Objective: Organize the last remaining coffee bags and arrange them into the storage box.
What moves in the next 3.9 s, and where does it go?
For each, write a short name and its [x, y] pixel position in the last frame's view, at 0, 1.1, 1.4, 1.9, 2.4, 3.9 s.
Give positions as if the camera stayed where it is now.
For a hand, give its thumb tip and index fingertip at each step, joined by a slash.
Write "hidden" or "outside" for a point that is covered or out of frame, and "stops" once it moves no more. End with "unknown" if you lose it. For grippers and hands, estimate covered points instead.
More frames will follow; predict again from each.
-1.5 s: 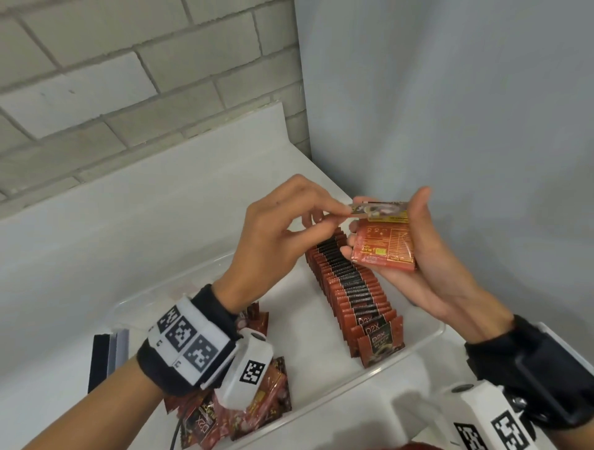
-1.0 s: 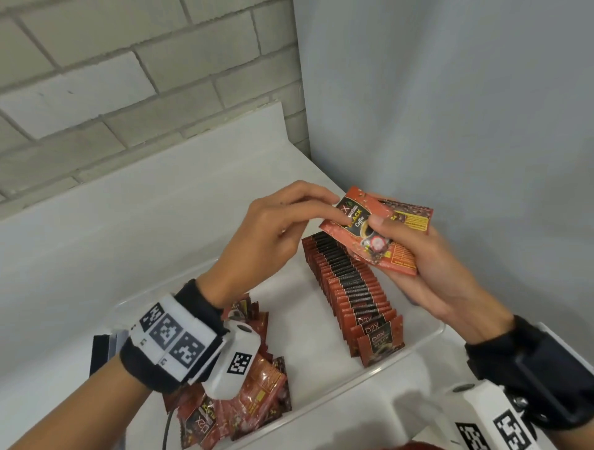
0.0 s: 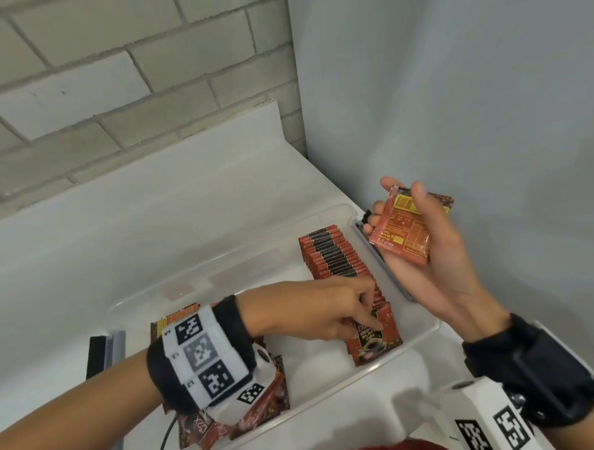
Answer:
small stack of red coffee bags: [408, 225] [408, 219] [407, 221] [379, 242] [395, 229] [399, 224]
red coffee bag: [404, 228] [378, 224] [363, 224] [367, 217] [351, 231] [385, 337]
red coffee bag: hidden hidden hidden [379, 249] [393, 235] [396, 226]
left hand: [355, 332]/[384, 322] [378, 289]/[377, 280] [365, 246]/[353, 228] [329, 220]/[343, 210] [315, 213]/[340, 213] [379, 346]/[378, 337]
right hand: [421, 184]/[380, 179] [382, 209]/[370, 190] [371, 215]/[364, 194] [418, 180]/[348, 199] [364, 221]/[349, 197] [414, 187]/[371, 185]

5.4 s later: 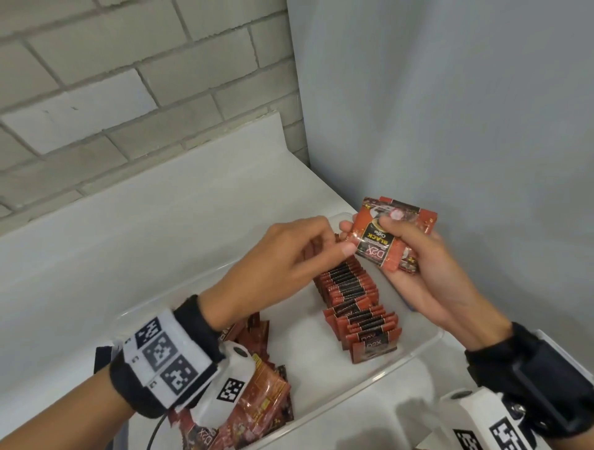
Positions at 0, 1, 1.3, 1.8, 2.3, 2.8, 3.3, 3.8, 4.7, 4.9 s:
small stack of red coffee bags: [407, 230] [401, 236] [412, 232] [410, 233] [399, 235] [397, 238] [404, 233] [392, 226] [344, 239] [340, 238]
red coffee bag: [379, 236] [339, 253] [366, 316] [378, 349] [378, 359] [380, 353] stops
red coffee bag: hidden [401, 234] [410, 232] [408, 233] [399, 235] [369, 231] [356, 241] [354, 291] [348, 241] [344, 239]
left hand: [354, 250]/[334, 257] [325, 226]/[340, 219] [353, 299]/[368, 288] [371, 339]/[386, 337] [392, 342]/[399, 335] [344, 240]/[332, 231] [340, 244]/[357, 228] [340, 283]/[355, 280] [333, 249]/[323, 180] [339, 255]/[330, 208]
right hand: [379, 219]/[360, 211] [367, 234]/[357, 212] [391, 206]/[378, 198] [393, 206]/[375, 198] [402, 213]/[368, 206] [369, 222]/[355, 218] [385, 211]/[359, 211] [401, 204]/[394, 206] [357, 231]/[349, 210] [352, 234]/[346, 228]

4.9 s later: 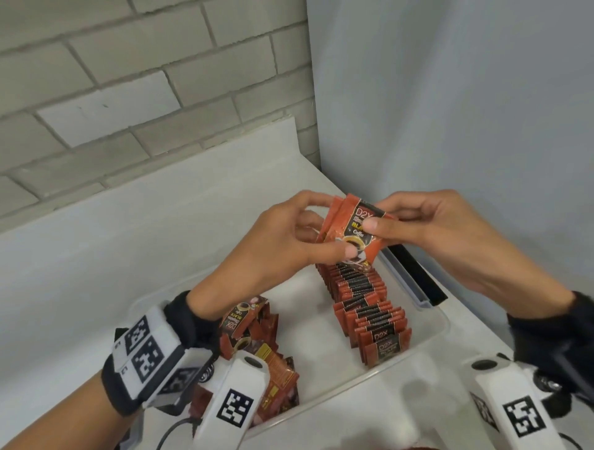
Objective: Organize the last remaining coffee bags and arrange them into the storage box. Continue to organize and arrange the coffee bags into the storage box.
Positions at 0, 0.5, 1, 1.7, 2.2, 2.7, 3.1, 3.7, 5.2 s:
small stack of red coffee bags: [354, 232] [362, 275] [377, 352] hidden hidden hidden hidden hidden hidden
red coffee bag: [357, 233] [364, 274] hidden hidden hidden hidden hidden hidden hidden
left hand: [352, 248]/[345, 204] [362, 293]/[367, 282] [345, 288]/[367, 326] [351, 282]/[382, 318] [355, 282]/[385, 316] [353, 280]/[381, 307] [349, 280]/[372, 316] [360, 288]/[393, 336] [216, 294]/[234, 299]
right hand: [366, 227]/[360, 223] [375, 262]/[364, 252] [381, 343]/[366, 348] [351, 340]/[423, 374] [369, 355]/[403, 377] [367, 316]/[344, 290] [372, 320]/[360, 308] [392, 335]/[388, 345] [266, 303]/[265, 293]

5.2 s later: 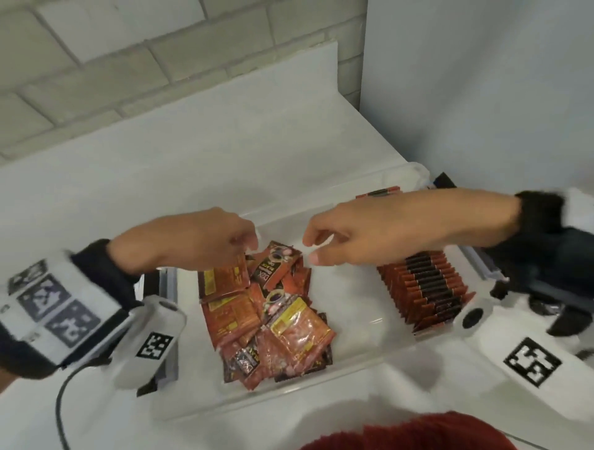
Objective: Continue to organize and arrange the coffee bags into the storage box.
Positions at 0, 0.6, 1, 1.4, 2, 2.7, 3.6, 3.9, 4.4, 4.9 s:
bunch of red and orange coffee bags: [267, 311] [258, 320] [262, 321] [262, 321] [258, 324] [245, 264] [301, 85] [292, 91] [301, 100] [305, 99]
left hand: [246, 242]/[264, 248] [228, 333]/[245, 279] [236, 332]/[250, 307] [251, 324]/[271, 297] [256, 335]/[270, 306] [245, 248]/[259, 224] [239, 72]/[312, 67] [249, 81]/[302, 70] [272, 94]/[285, 73] [298, 91]/[332, 89]
right hand: [306, 257]/[302, 245] [278, 299]/[268, 253] [284, 313]/[284, 288] [312, 366]/[271, 296] [282, 319]/[267, 304] [275, 253]/[256, 236] [299, 108]/[318, 56] [289, 124]/[305, 76] [287, 123]/[326, 16] [294, 126]/[301, 55]

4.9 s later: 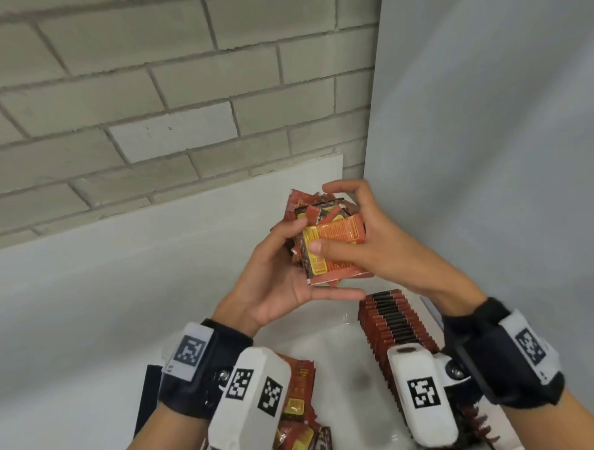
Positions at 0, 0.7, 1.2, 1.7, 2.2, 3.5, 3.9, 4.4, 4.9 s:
bunch of red and orange coffee bags: [327, 238] [295, 226] [294, 223] [300, 225] [300, 224] [306, 220] [303, 220] [309, 213] [319, 219]
left hand: [318, 223]/[344, 215] [294, 224]/[303, 210] [294, 222]/[288, 204] [285, 215]/[291, 204] [288, 217]/[291, 203] [278, 211]/[285, 202] [287, 217]/[293, 202] [275, 208]/[293, 198] [287, 208]/[288, 219]
right hand: [312, 245]/[321, 190] [310, 218]/[337, 204] [320, 216]/[333, 195] [318, 224]/[318, 211] [320, 217]/[321, 207] [326, 203]/[331, 192] [320, 205]/[327, 192] [333, 195]/[332, 186] [329, 204]/[337, 182]

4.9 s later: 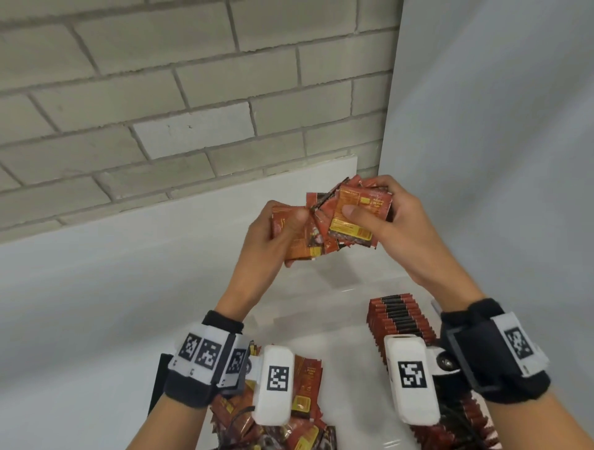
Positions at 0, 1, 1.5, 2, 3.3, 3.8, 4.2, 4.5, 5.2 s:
bunch of red and orange coffee bags: [332, 219] [329, 224] [332, 227] [340, 237] [341, 253] [339, 250] [325, 239] [314, 242] [319, 247]
left hand: [302, 207]/[301, 219] [294, 224]/[287, 219] [305, 223]/[305, 211] [364, 288]/[373, 182] [372, 292]/[356, 200] [368, 292]/[345, 193] [338, 231]/[295, 186] [326, 240]/[345, 228] [346, 242]/[351, 237]
right hand: [344, 205]/[352, 184] [336, 210]/[339, 194] [338, 216]/[320, 212] [315, 232]/[323, 212] [310, 252]/[303, 235] [307, 268]/[299, 239] [322, 242]/[305, 222] [309, 246]/[306, 216] [295, 285]/[302, 222]

